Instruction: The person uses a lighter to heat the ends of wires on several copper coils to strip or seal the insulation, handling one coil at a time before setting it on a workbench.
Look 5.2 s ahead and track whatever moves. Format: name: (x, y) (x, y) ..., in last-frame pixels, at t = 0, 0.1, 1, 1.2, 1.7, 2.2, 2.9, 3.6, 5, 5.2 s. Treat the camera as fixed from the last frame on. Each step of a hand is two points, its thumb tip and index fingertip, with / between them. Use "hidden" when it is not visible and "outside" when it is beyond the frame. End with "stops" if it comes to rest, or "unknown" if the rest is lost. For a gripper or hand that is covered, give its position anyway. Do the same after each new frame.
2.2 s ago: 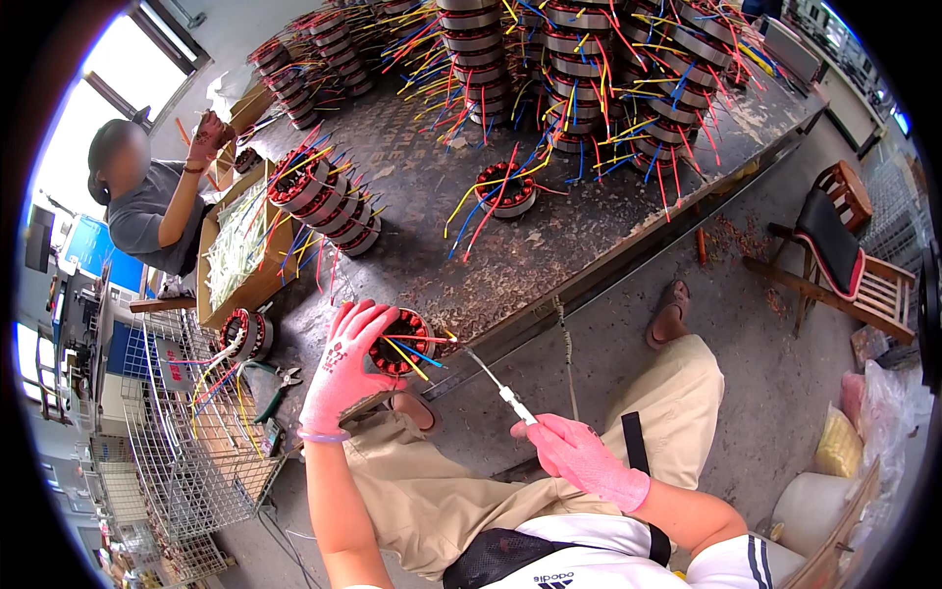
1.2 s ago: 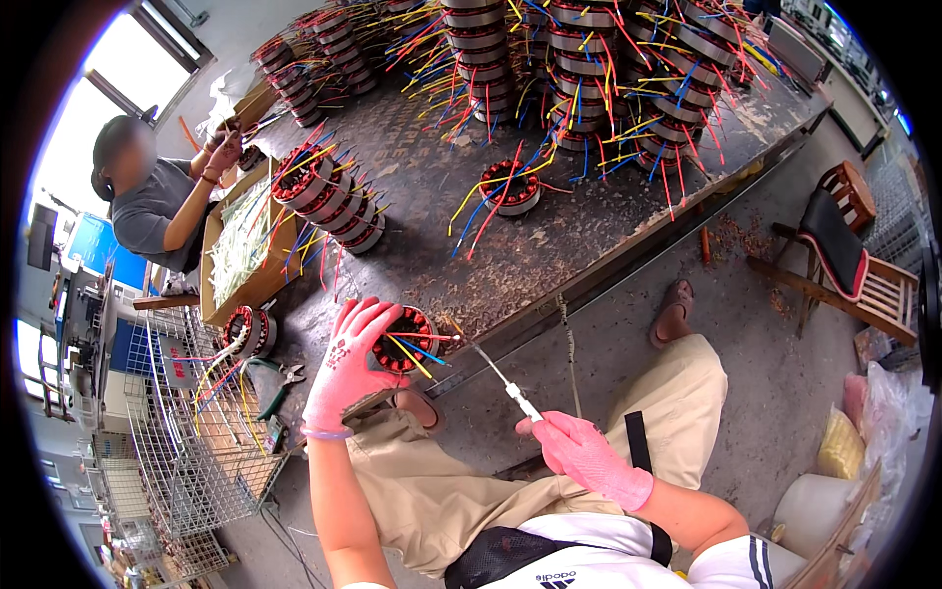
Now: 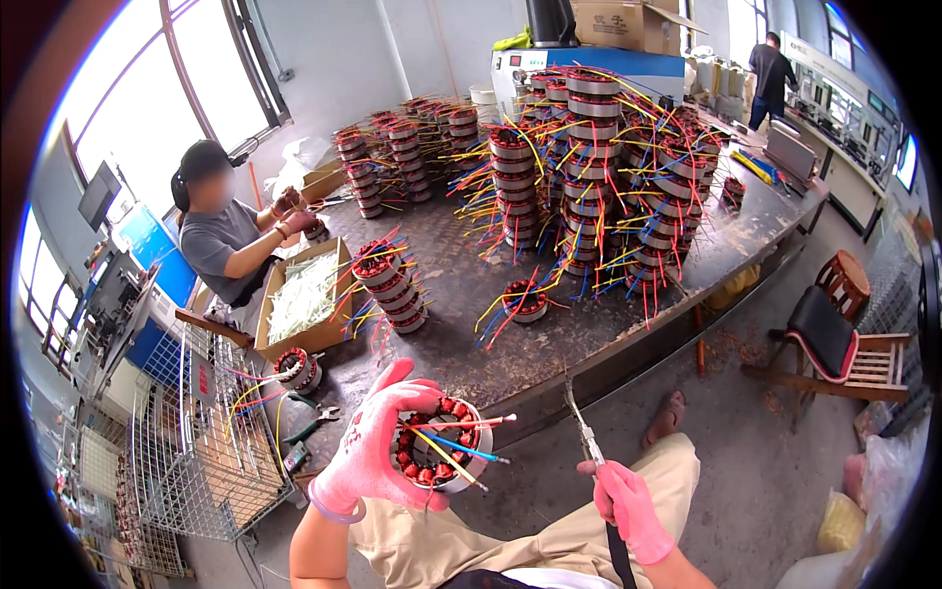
copper stator coil with colored wires: (445, 443) (445, 441) (441, 422) (443, 417) (440, 408) (433, 391) (425, 384) (428, 402) stops
white-handled torch lighter: (590, 440) (590, 440) (584, 442) (583, 440) (582, 439) (576, 439) (569, 440) (516, 460) (507, 462) (508, 463)
left hand: (444, 515)/(434, 404) (440, 513)/(436, 399) (444, 460)/(436, 388) (449, 455)/(434, 386) (430, 442)/(440, 383) (446, 427)/(422, 367) (441, 413)/(411, 360) (429, 435)/(424, 381) stops
right hand: (603, 465)/(581, 469) (603, 466)/(580, 468) (598, 465)/(575, 473) (597, 465)/(576, 472) (595, 461)/(575, 470) (590, 463)/(570, 469) (581, 464)/(564, 469) (528, 481)/(513, 487) (519, 483)/(507, 494) (520, 484)/(507, 495)

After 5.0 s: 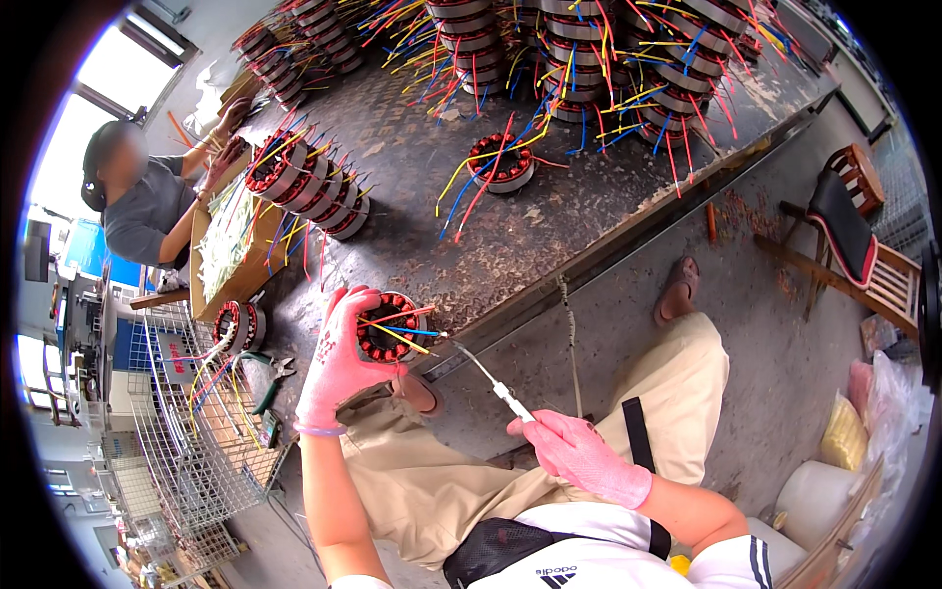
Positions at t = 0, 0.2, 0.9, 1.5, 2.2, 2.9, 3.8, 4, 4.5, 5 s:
copper stator coil with colored wires: (389, 327) (388, 327) (386, 326) (387, 326) (389, 326) (389, 327) (363, 397) (364, 390) (387, 332) (394, 337)
white-handled torch lighter: (508, 398) (509, 398) (508, 397) (508, 396) (507, 399) (515, 395) (640, 349) (645, 352) (565, 390) (544, 378)
left hand: (400, 371)/(377, 302) (400, 370)/(376, 300) (401, 370)/(377, 300) (399, 370)/(376, 301) (396, 372)/(377, 300) (402, 368)/(376, 301) (399, 488)/(336, 337) (402, 493)/(338, 329) (410, 374)/(370, 306) (413, 378)/(383, 309)
right hand: (528, 428)/(514, 438) (528, 428)/(514, 439) (528, 428)/(513, 437) (527, 429)/(514, 439) (527, 429)/(512, 439) (534, 425)/(516, 434) (662, 390)/(626, 392) (665, 393)/(630, 394) (585, 427)/(561, 425) (564, 409)/(544, 410)

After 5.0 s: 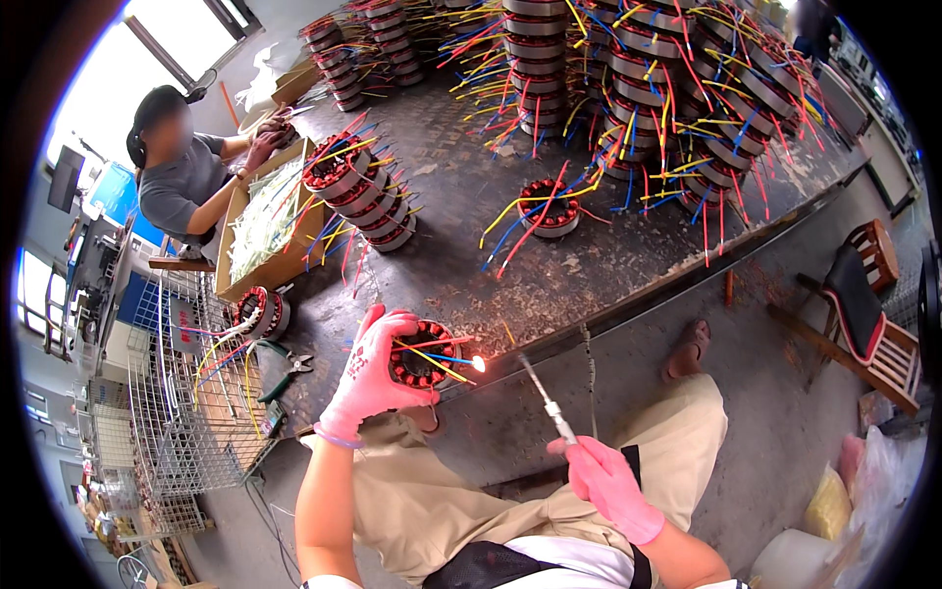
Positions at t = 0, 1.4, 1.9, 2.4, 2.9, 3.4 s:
white-handled torch lighter: (558, 417) (530, 432) stops
right hand: (573, 448)/(552, 447) (546, 462)/(524, 467) stops

